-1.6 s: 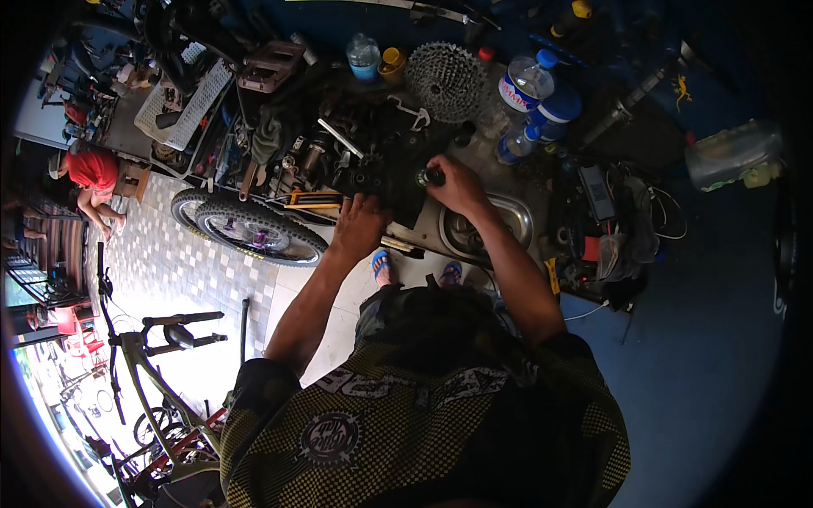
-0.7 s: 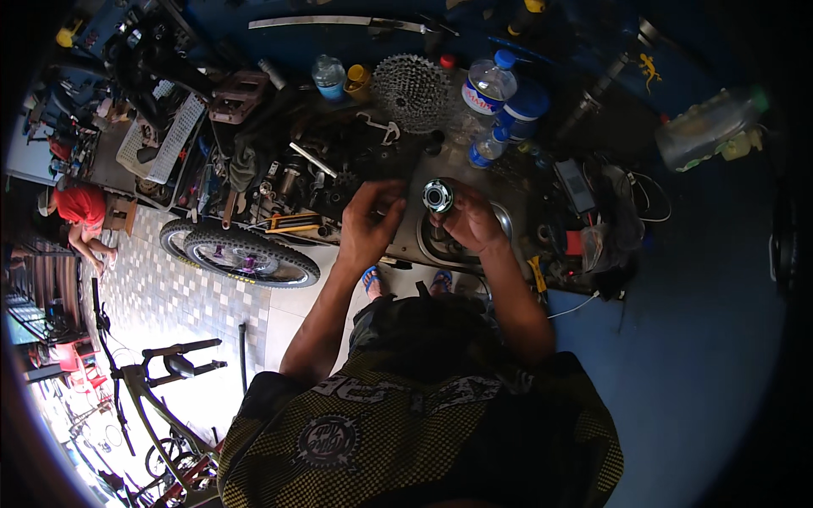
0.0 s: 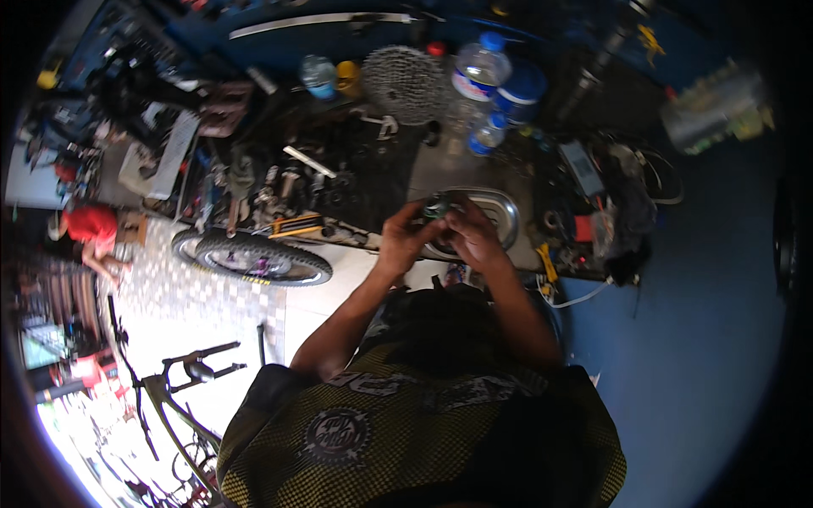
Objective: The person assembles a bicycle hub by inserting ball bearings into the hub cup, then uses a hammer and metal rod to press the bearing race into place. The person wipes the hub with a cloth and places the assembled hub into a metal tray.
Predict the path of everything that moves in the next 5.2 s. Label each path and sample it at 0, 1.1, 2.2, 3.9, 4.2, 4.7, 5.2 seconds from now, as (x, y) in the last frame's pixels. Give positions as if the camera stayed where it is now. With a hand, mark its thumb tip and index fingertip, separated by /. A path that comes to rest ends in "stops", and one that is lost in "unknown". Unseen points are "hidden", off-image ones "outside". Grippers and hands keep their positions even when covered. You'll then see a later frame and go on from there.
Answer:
small cylindrical metal freehub body: (436, 211) (301, 264) (239, 292) (352, 208) (434, 208) (452, 223) (448, 218)
small knife with purple handle: hidden hidden hidden (461, 230) (508, 216) (507, 252) (485, 247)
left hand: (443, 226)/(437, 208) (311, 271)/(301, 260) (245, 293)/(241, 289) (351, 219)/(351, 207) (433, 217)/(431, 214) (455, 235)/(446, 225) (453, 232)/(449, 205)
right hand: (450, 215)/(442, 199) (271, 202)/(254, 183) (241, 182)/(225, 169) (460, 205)/(442, 211) (495, 229)/(492, 217) (502, 263)/(501, 244) (489, 258)/(486, 243)

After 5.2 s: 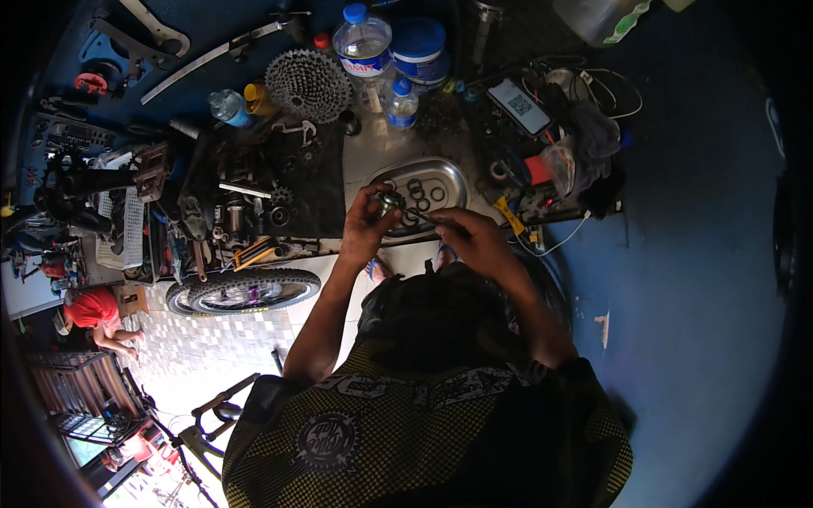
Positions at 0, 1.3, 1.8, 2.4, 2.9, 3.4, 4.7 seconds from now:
small knife with purple handle: (434, 221) (422, 221) (418, 221) (416, 228) (414, 230) (413, 226) (420, 227)
left hand: (399, 215)/(388, 188) (390, 221)/(386, 197) (375, 214)/(391, 193) (369, 212)/(387, 191) (372, 206)/(387, 188) (379, 205)/(386, 192) (378, 211)/(389, 198)
right hand: (441, 232)/(434, 216) (431, 227)/(423, 215) (426, 226)/(417, 216) (419, 234)/(410, 221) (415, 237)/(412, 223) (415, 234)/(414, 221) (430, 233)/(423, 224)

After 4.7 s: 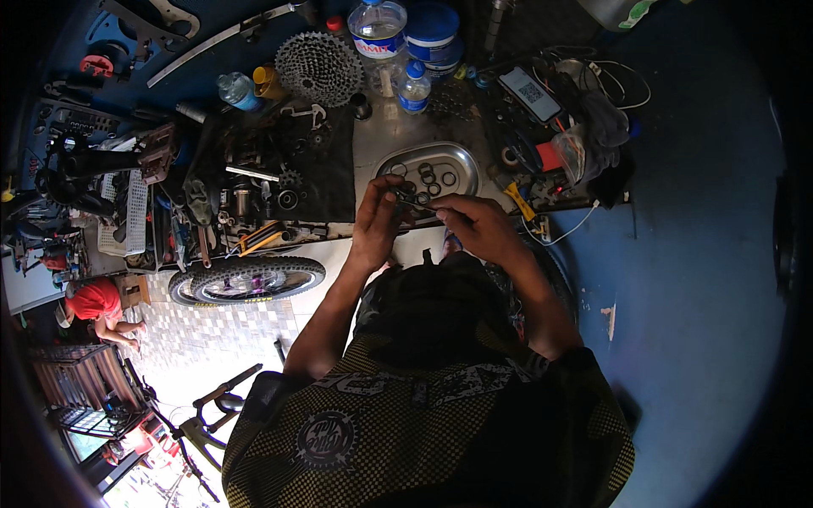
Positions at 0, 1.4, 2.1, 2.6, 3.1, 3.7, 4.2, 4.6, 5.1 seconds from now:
small knife with purple handle: (432, 210) (436, 203) (433, 204) (426, 204) (444, 190) (444, 191) (431, 196) stops
right hand: (443, 216)/(435, 207) (435, 209)/(434, 199) (436, 209)/(435, 200) (428, 214)/(432, 205) (446, 197)/(450, 190) (448, 199)/(449, 191) (437, 203)/(433, 191) stops

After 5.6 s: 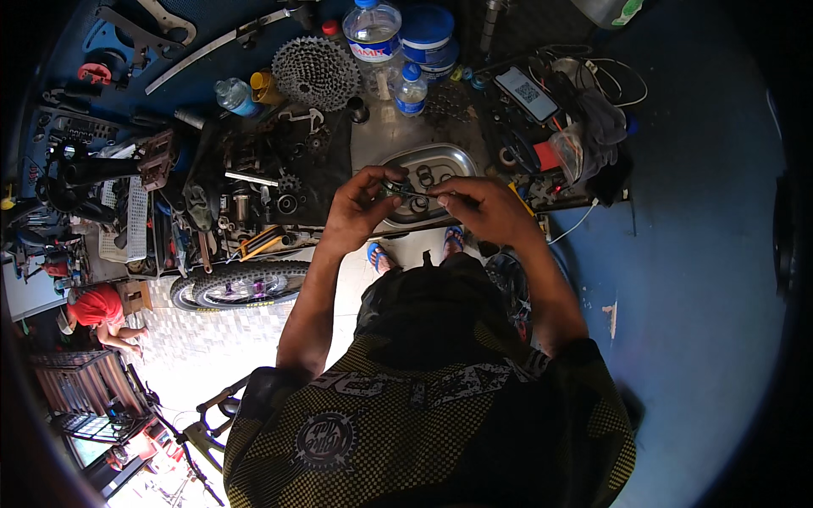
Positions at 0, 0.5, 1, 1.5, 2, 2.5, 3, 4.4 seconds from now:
small cylindrical metal freehub body: (393, 188) (391, 186) (390, 182) (402, 186) (395, 186) (396, 189) (391, 190) (383, 201)
small knife with purple handle: (434, 196) (430, 195) (424, 196) (430, 183) (440, 195) (437, 198) (429, 202) (522, 205)
left hand: (397, 204)/(397, 177) (396, 203)/(397, 176) (395, 196)/(393, 171) (407, 199)/(401, 171) (406, 200)/(401, 175) (404, 205)/(401, 177) (397, 201)/(394, 176) (392, 210)/(383, 190)
right hand: (445, 203)/(435, 193) (437, 202)/(427, 190) (433, 204)/(424, 188) (438, 193)/(432, 177) (450, 204)/(439, 189) (445, 207)/(433, 193) (441, 210)/(431, 193) (520, 207)/(515, 201)

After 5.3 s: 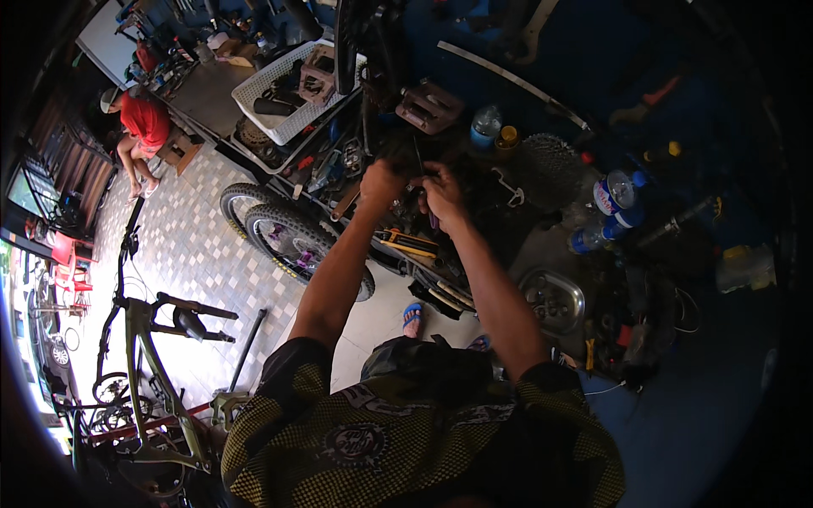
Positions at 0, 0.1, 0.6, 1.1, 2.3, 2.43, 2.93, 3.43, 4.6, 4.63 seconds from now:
small cylindrical metal freehub body: hidden hidden hidden hidden hidden (356, 152) (545, 259) (594, 276) (585, 288) (585, 288)
small knife with purple handle: (423, 180) (431, 176) (418, 191) (418, 182) (514, 247) (535, 259) (592, 297) (609, 313) (599, 318) (599, 319)
left hand: (413, 172)/(402, 164) (411, 165)/(404, 163) (406, 149)/(397, 145) (394, 165)/(397, 167) (352, 145)/(340, 139) (373, 154)/(361, 142) (550, 282)/(556, 245) (584, 296)/(606, 259) (570, 304)/(599, 270) (570, 305)/(599, 270)
right hand: (426, 180)/(424, 167) (427, 175)/(426, 164) (420, 194)/(416, 183) (420, 176)/(409, 179) (525, 240)/(501, 247) (551, 253)/(528, 259) (591, 306)/(582, 294) (608, 324)/(609, 309) (602, 327)/(602, 313) (602, 328)/(601, 313)

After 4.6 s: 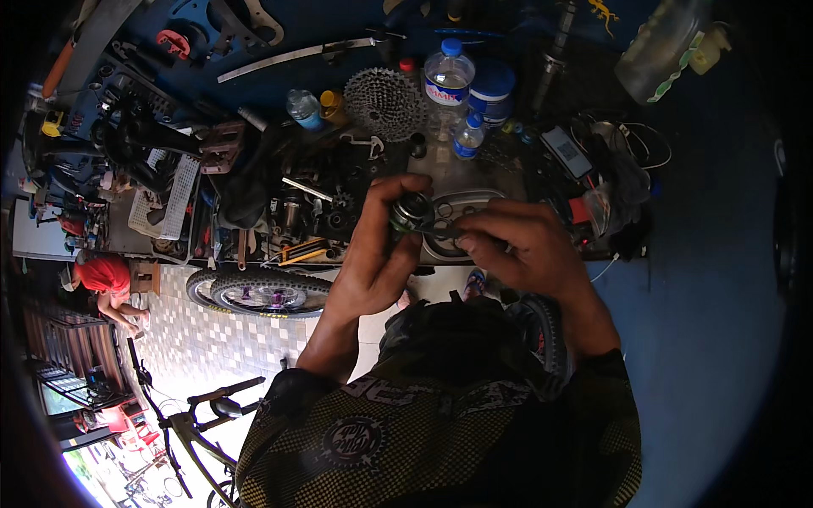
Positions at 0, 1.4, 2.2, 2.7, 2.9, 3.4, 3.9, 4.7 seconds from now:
small cylindrical metal freehub body: (412, 213) (451, 229) (447, 227) (432, 223) (437, 221) (451, 234) (449, 234) (446, 222)
small knife with purple handle: (460, 234) (470, 245) (479, 237) (508, 232) (506, 234) (507, 249) (523, 257) (512, 245)
left hand: (407, 241)/(415, 184) (453, 237)/(456, 219) (449, 232)/(451, 212) (441, 233)/(436, 213) (440, 231)/(439, 213) (463, 243)/(460, 229) (455, 246)/(461, 225) (456, 226)/(458, 210)
right hand: (468, 243)/(462, 225) (471, 244)/(469, 247) (479, 236)/(479, 240) (504, 231)/(509, 229) (506, 237)/(512, 239) (512, 257)/(509, 245) (529, 271)/(525, 254) (511, 255)/(507, 236)

